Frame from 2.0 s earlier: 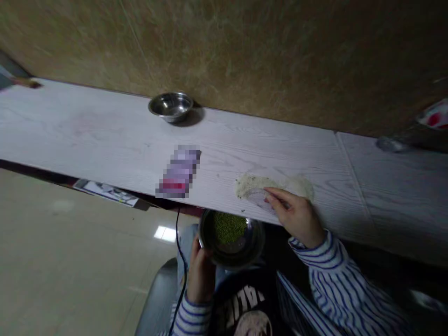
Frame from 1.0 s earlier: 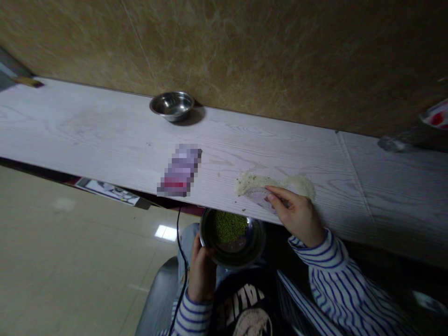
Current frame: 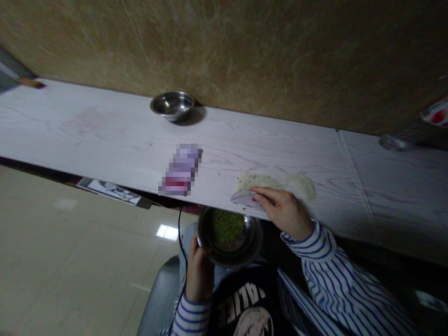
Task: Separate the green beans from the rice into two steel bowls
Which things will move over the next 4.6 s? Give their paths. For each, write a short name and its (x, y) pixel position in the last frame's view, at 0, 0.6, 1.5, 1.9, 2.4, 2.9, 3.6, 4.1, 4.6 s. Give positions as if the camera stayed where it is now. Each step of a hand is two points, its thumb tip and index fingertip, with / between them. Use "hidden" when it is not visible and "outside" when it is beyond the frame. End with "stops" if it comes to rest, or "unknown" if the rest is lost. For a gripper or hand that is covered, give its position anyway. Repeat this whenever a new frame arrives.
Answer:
steel bowl with green beans: (230, 235) (234, 237) (234, 236) (234, 235) (231, 234) (228, 234) (222, 231) (222, 232) (227, 232)
clear plastic scraper: (246, 200) (245, 195) (278, 159) (268, 163) (246, 162) (247, 158) (228, 167) (223, 180) (275, 184)
left hand: (210, 245)/(204, 223) (214, 245)/(208, 222) (214, 241)/(210, 222) (214, 241)/(210, 222) (210, 243)/(205, 221) (208, 241)/(203, 220) (201, 240)/(198, 220) (202, 239)/(197, 217) (207, 238)/(204, 219)
right hand: (256, 196)/(247, 191) (256, 197)/(248, 188) (279, 158)/(285, 156) (269, 165)/(275, 161) (250, 164)/(253, 161) (246, 158)/(249, 157) (231, 165)/(228, 164) (227, 176)/(224, 177) (275, 183)/(276, 182)

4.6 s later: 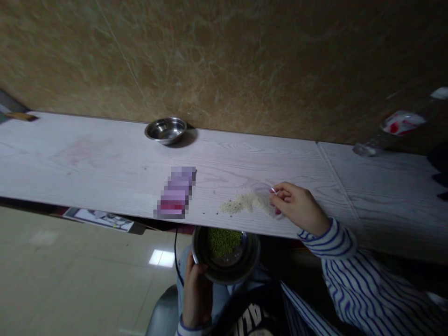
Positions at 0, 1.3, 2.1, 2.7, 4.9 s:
steel bowl with green beans: (226, 252) (230, 254) (229, 253) (228, 253) (211, 255)
clear plastic scraper: (267, 198) (263, 213) (262, 218) (249, 222) (211, 220)
left hand: (206, 260)/(201, 240) (209, 261)/(204, 241) (209, 264)/(203, 240) (207, 264)/(202, 242) (186, 268)/(184, 244)
right hand: (267, 196)/(268, 195) (265, 210)/(262, 209) (266, 215)/(262, 213) (257, 220)/(252, 217) (217, 214)/(210, 213)

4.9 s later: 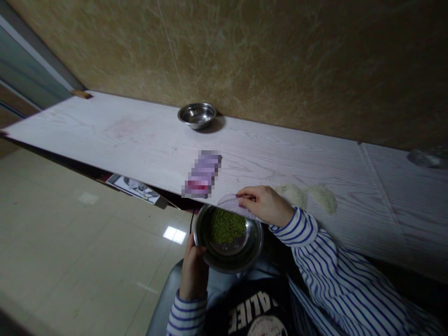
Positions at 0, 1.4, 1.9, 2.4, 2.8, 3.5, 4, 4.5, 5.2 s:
steel bowl with green beans: (228, 237) (244, 243) stops
clear plastic scraper: (233, 205) (275, 206) (264, 215) (269, 208) (263, 209) (269, 206) (269, 207) (261, 208) (261, 212)
left hand: (206, 243)/(204, 223) (220, 245)/(218, 224) stops
right hand: (240, 200)/(233, 199) (282, 204)/(278, 202) (275, 214)/(270, 212) (276, 208)/(272, 206) (270, 207)/(265, 206) (276, 205)/(271, 202) (274, 204)/(268, 201) (269, 206)/(264, 204) (270, 211)/(265, 209)

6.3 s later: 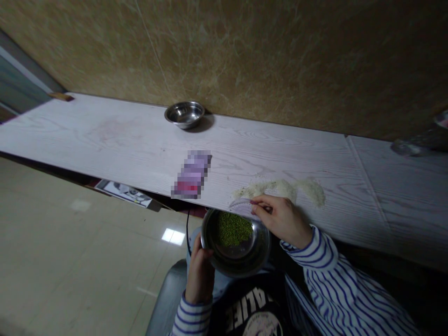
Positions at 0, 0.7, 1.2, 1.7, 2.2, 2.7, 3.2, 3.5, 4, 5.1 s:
clear plastic scraper: (244, 208) (251, 204) (261, 197) (256, 204) (259, 204) (253, 204) (249, 204) (253, 203) stops
right hand: (254, 206)/(248, 204) (260, 204)/(254, 201) (268, 195)/(263, 194) (262, 202)/(257, 200) (265, 200)/(260, 198) (260, 202)/(256, 200) (256, 202)/(252, 199) (258, 199)/(253, 197) stops

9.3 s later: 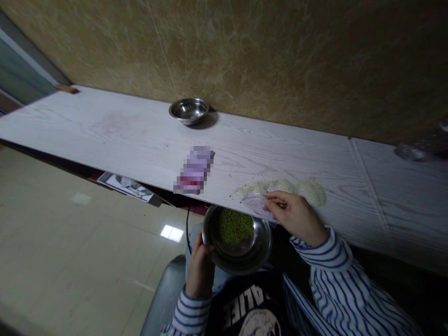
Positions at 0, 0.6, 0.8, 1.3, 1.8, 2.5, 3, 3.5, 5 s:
clear plastic scraper: (258, 204) (250, 202) (249, 202) (247, 200) (247, 202) (243, 205) (293, 209) (285, 203) (278, 200)
left hand: (213, 244)/(211, 224) (211, 245)/(210, 224) (210, 245)/(209, 225) (210, 246)/(208, 224) (209, 244)/(208, 223) (208, 243)/(206, 222) (215, 242)/(214, 223) (218, 242)/(216, 224) (221, 241)/(219, 219)
right hand: (266, 201)/(260, 199) (258, 198)/(252, 195) (255, 198)/(250, 195) (254, 195)/(249, 192) (255, 197)/(249, 194) (253, 204)/(247, 202) (300, 209)/(296, 205) (291, 198)/(287, 199) (285, 196)/(279, 193)

